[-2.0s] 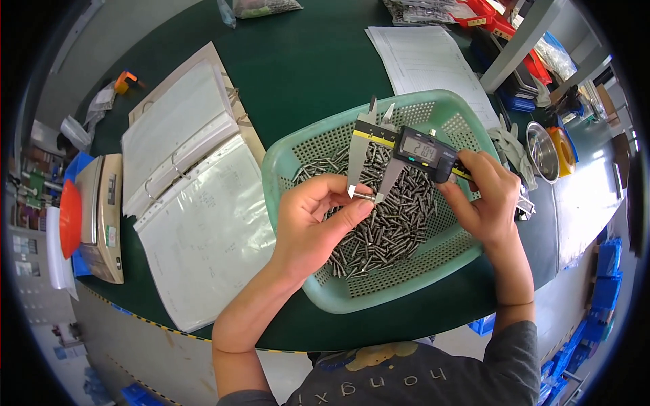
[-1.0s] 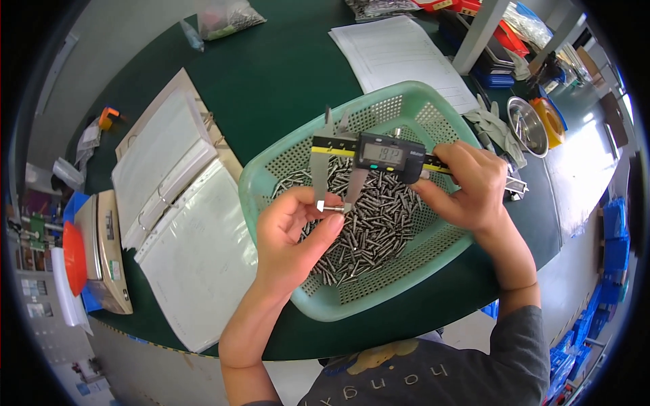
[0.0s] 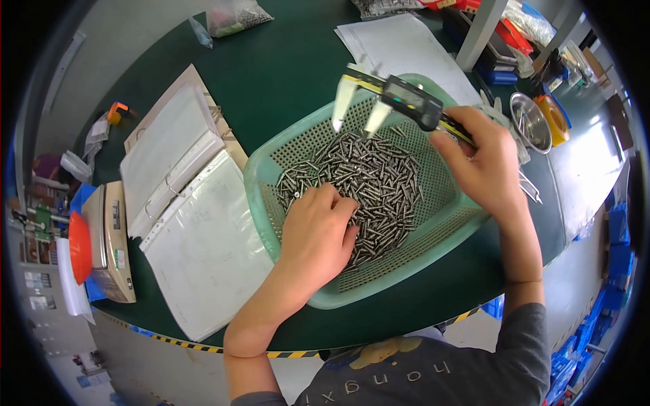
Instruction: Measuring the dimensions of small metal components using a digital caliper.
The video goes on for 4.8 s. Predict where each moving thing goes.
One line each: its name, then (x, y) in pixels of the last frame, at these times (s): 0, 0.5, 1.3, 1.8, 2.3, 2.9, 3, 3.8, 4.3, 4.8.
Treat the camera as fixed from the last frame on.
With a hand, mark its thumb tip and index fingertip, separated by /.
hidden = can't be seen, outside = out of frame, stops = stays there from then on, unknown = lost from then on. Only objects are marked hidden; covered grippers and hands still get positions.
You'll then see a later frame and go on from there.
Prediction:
digital caliper: (408, 100) hidden hidden (416, 103) (392, 138) (387, 142) (387, 142) (385, 120) (395, 127) (389, 143)
small metal pin: hidden (353, 236) (326, 215) (333, 186) (333, 191) (330, 193) (329, 194) (330, 157) hidden hidden
left hand: (350, 225)/(351, 209) (355, 242)/(351, 235) (322, 216)/(319, 207) (335, 195)/(330, 178) (325, 201)/(319, 180) (322, 203)/(320, 185) (324, 203)/(319, 184) (351, 240)/(350, 233) (320, 199)/(320, 180) (316, 204)/(317, 183)

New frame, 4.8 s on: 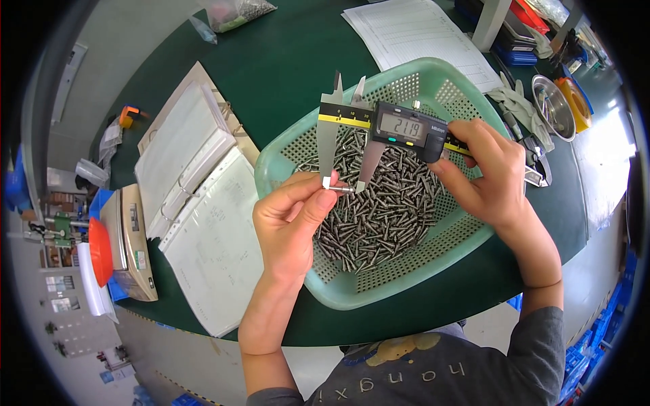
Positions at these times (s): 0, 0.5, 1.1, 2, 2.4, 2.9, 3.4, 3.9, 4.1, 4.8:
digital caliper: (406, 129) (405, 130) (404, 130) (408, 103) (408, 120) (428, 119) (413, 125) (410, 128) (409, 129) (402, 128)
small metal pin: hidden hidden hidden hidden hidden (384, 210) (346, 187) (344, 187) (346, 188) (340, 190)
left hand: (330, 198)/(331, 175) (334, 202)/(333, 177) (329, 202)/(327, 181) (367, 228)/(374, 196) (360, 229)/(365, 224) (376, 221)/(381, 214) (333, 197)/(332, 175) stops
right hand: (433, 162)/(449, 131) (432, 164)/(453, 136) (433, 162)/(455, 136) (437, 143)/(456, 114) (435, 157)/(457, 121) (445, 151)/(468, 111) (440, 157)/(454, 124) unknown

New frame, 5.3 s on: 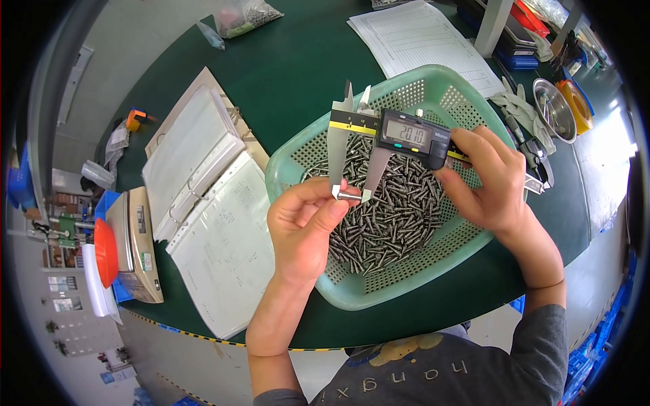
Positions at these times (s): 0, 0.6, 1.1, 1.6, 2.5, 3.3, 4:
digital caliper: (409, 135) (411, 118) (410, 119) (423, 121) (413, 135) (406, 140) (403, 147)
small metal pin: (349, 197) (350, 165) hidden hidden hidden hidden hidden
small metal pin: hidden hidden hidden (354, 191) (351, 194) (351, 198) (350, 204)
left hand: (340, 208)/(338, 185) (354, 203)/(351, 184) (379, 240)/(382, 232) (350, 197)/(349, 181) (338, 202)/(339, 184) (351, 207)/(343, 190) (359, 217)/(348, 198)
right hand: (440, 168)/(454, 135) (439, 154)/(457, 126) (443, 151)/(453, 125) (447, 152)/(460, 123) (441, 167)/(456, 138) (436, 170)/(451, 143) (437, 174)/(450, 146)

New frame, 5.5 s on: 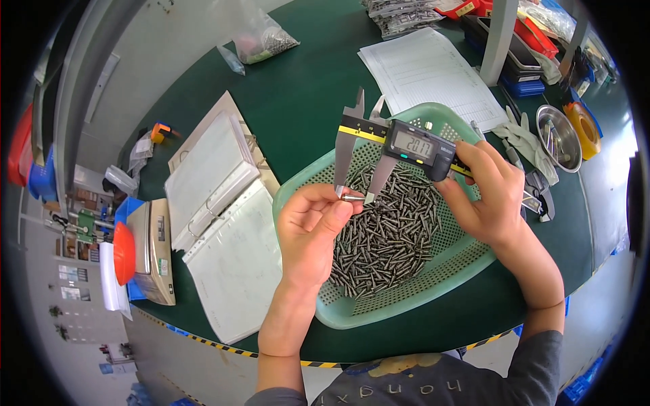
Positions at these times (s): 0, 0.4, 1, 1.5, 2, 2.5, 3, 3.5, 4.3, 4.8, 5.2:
digital caliper: (416, 148) (422, 148) (409, 157) (410, 142) (409, 143) (418, 151) (416, 153) (404, 157) (403, 149) (416, 147) (415, 149)
left hand: (342, 208)/(338, 190) (345, 207)/(343, 191) (342, 216)/(338, 198) (374, 223)/(383, 215) (379, 224)/(379, 214) (353, 211)/(344, 190) (354, 213)/(346, 192) (348, 212)/(339, 195) (391, 225)/(397, 216) (338, 206)/(337, 191) (342, 213)/(342, 199)
right hand: (441, 177)/(455, 147) (443, 179)/(456, 151) (435, 186)/(456, 163) (440, 173)/(454, 146) (438, 174)/(453, 144) (442, 180)/(456, 150) (441, 184)/(457, 159) (434, 186)/(451, 159) (436, 177)/(450, 149) (442, 179)/(456, 150) (440, 183)/(457, 159)

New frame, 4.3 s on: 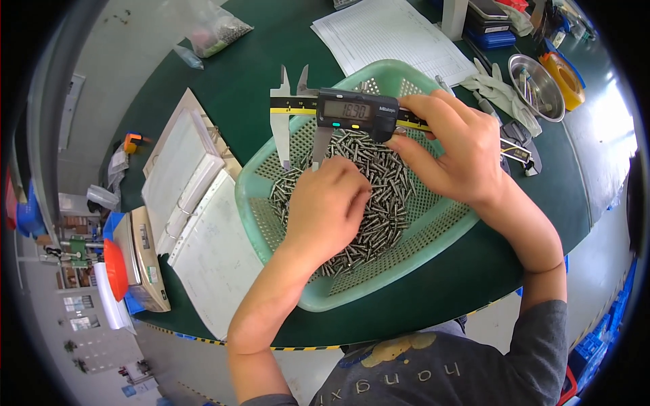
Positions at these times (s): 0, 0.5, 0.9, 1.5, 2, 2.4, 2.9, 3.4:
digital caliper: (353, 113) (368, 109) (367, 112) (357, 115) (361, 103) (372, 97) (365, 100) (365, 101)
left hand: (360, 196)/(364, 187) (291, 185)/(287, 169) (295, 191)/(292, 176) (307, 186)/(298, 171) (348, 194)/(354, 186) (357, 201)/(364, 190) (351, 198)/(356, 191) (347, 197)/(349, 192)
right hand: (396, 138)/(406, 105) (402, 139)/(413, 105) (402, 144)/(416, 115) (395, 144)/(409, 113) (400, 134)/(410, 96) (408, 126)/(419, 88) (402, 130)/(414, 97) (402, 131)/(413, 96)

